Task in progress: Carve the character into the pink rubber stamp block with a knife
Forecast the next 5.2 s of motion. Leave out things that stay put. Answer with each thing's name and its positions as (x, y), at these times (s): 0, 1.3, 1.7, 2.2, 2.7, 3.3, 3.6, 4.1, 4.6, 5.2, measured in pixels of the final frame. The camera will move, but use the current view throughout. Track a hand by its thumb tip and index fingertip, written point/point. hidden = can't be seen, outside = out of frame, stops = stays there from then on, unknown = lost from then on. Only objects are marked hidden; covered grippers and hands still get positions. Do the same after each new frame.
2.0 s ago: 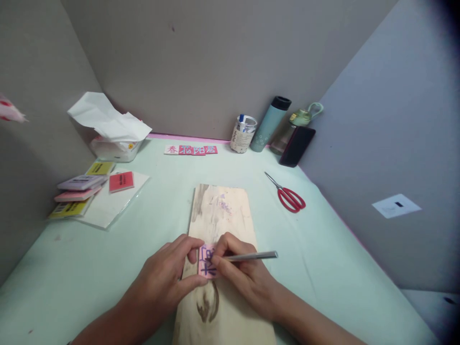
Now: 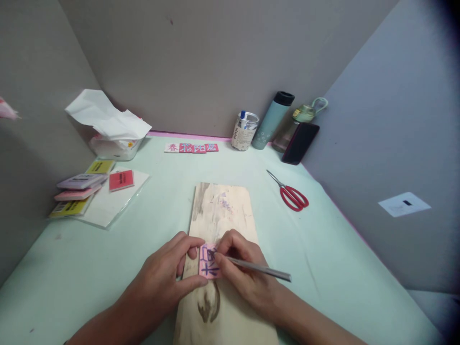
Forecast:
silver craft knife: (253, 266) (253, 272) (254, 273) (253, 271) (253, 269) (262, 258) (264, 256) (265, 253) (267, 255) (262, 265)
left hand: (200, 273)/(204, 251) (203, 272)/(205, 251) (202, 271)/(204, 252) (203, 272)/(204, 251) (203, 270)/(203, 251) (208, 274)/(200, 252) (203, 272)/(199, 254) (195, 251)/(201, 238) (211, 268)/(207, 232) (205, 265)/(208, 233)
right hand: (218, 256)/(225, 263) (221, 262)/(228, 270) (219, 263)/(228, 271) (218, 264)/(228, 271) (218, 261)/(228, 274) (224, 246)/(229, 254) (226, 243)/(231, 252) (230, 237)/(236, 247) (231, 238)/(237, 247) (220, 256)/(231, 262)

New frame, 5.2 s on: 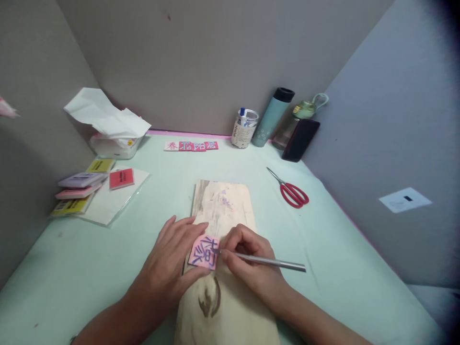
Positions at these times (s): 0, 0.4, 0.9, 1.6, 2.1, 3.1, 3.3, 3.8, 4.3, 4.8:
silver craft knife: (262, 261) (257, 257) (257, 257) (257, 258) (257, 260) (256, 262) (256, 262) (257, 263) (260, 282) (262, 290)
left hand: (205, 261)/(208, 230) (203, 258)/(207, 232) (202, 258)/(207, 233) (203, 259)/(206, 233) (204, 259)/(207, 233) (203, 258)/(206, 232) (203, 258)/(206, 233) (204, 257)/(207, 236) (202, 252)/(199, 231) (201, 251)/(197, 232)
right hand: (220, 252)/(231, 258) (226, 252)/(235, 257) (226, 251)/(236, 257) (225, 250)/(235, 258) (224, 252)/(233, 258) (224, 258)/(235, 263) (224, 259)/(234, 264) (224, 255)/(233, 262) (221, 260)/(228, 272) (223, 261)/(226, 273)

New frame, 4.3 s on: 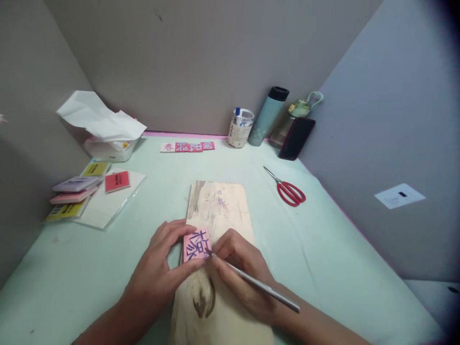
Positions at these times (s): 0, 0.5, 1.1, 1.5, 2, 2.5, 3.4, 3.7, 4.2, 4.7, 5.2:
silver craft knife: (254, 282) (255, 290) (250, 262) (246, 265) (246, 272) (246, 277) (245, 279) (246, 275) (250, 270) (250, 260) (245, 275)
left hand: (198, 253)/(195, 232) (196, 252)/(193, 233) (196, 253)/(195, 235) (203, 256)/(192, 228) (197, 255)/(195, 254) (195, 253)/(196, 256) (195, 257)/(203, 268) (191, 250)/(200, 259) (186, 244)/(192, 251) (184, 241)/(179, 249) (196, 250)/(194, 257)
right hand: (216, 260)/(223, 272) (218, 262)/(220, 273) (217, 244)/(220, 250) (209, 255)/(222, 250) (210, 260)/(222, 259) (208, 261)/(223, 264) (211, 260)/(224, 266) (209, 259)/(223, 263) (209, 254)/(227, 253) (208, 247)/(228, 248) (210, 255)/(224, 261)

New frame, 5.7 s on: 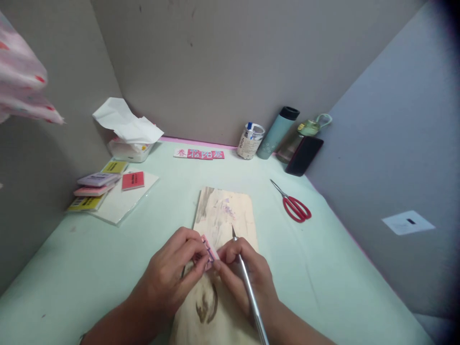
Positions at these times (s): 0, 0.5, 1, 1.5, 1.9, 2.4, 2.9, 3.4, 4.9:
pink rubber stamp block with purple character: (208, 252) (207, 255) (208, 250) (218, 236) (217, 238) (211, 242) (210, 244) (210, 245) (205, 256)
silver craft knife: (249, 286) (255, 278) (262, 265) (269, 254) (268, 255) (265, 260) stops
left hand: (202, 253)/(208, 263) (194, 250)/(195, 260) (189, 240)/(183, 247) (219, 287)/(225, 306) (202, 254)/(198, 226) (201, 254)/(202, 228) (202, 256)/(204, 230) (201, 255)/(207, 231) (206, 265)/(207, 242)
right hand: (218, 261)/(230, 269) (216, 258)/(234, 260) (224, 247)/(240, 251) (234, 237)/(247, 241) (233, 238)/(246, 243) (228, 242)/(241, 245) (227, 242)/(240, 248) (225, 242)/(237, 246) (228, 249)/(236, 258)

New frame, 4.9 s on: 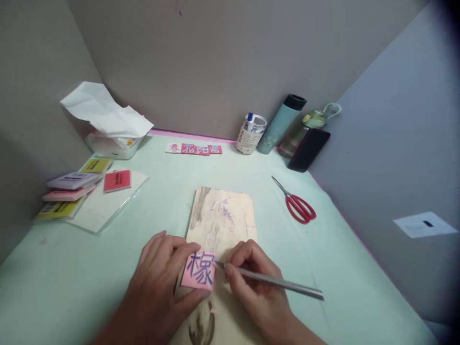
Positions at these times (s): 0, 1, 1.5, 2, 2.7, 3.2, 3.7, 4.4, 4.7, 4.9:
silver craft knife: (270, 279) (262, 290) (261, 292) (262, 295) (267, 287) (263, 291) (263, 292) (264, 291) (265, 285) (264, 287)
left hand: (201, 279)/(202, 254) (205, 282)/(203, 257) (208, 284)/(202, 261) stops
right hand: (226, 263)/(235, 275) (219, 265)/(229, 280) (221, 266)/(230, 283) (223, 269)/(231, 285) (229, 270)/(237, 283) (225, 268)/(235, 284) (225, 270)/(234, 285) (227, 271)/(236, 284) (227, 266)/(236, 279) (225, 264)/(233, 277)

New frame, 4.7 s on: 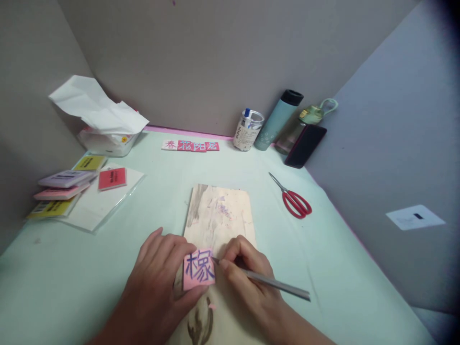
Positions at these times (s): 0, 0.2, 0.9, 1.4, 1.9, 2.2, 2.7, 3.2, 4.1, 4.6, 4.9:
silver craft knife: (262, 279) (260, 280) (259, 285) (259, 284) (258, 283) (257, 284) (258, 286) (260, 290) (231, 331) (231, 332) (242, 318)
left hand: (203, 275)/(199, 260) (205, 277)/(198, 260) (204, 276)/(199, 260) (203, 275)/(198, 260) (203, 274)/(199, 261) (204, 274)/(199, 260) (204, 274)/(199, 261) (202, 272)/(198, 261) (194, 269)/(194, 255) (194, 271)/(191, 258) (193, 271)/(190, 256)
right hand: (224, 261)/(233, 273) (222, 259)/(230, 272) (221, 260)/(230, 275) (221, 261)/(229, 276) (220, 260)/(228, 275) (219, 261)/(227, 275) (218, 264)/(226, 277) (223, 264)/(230, 278) (217, 283)/(208, 295) (218, 289)/(204, 292) (218, 280)/(212, 289)

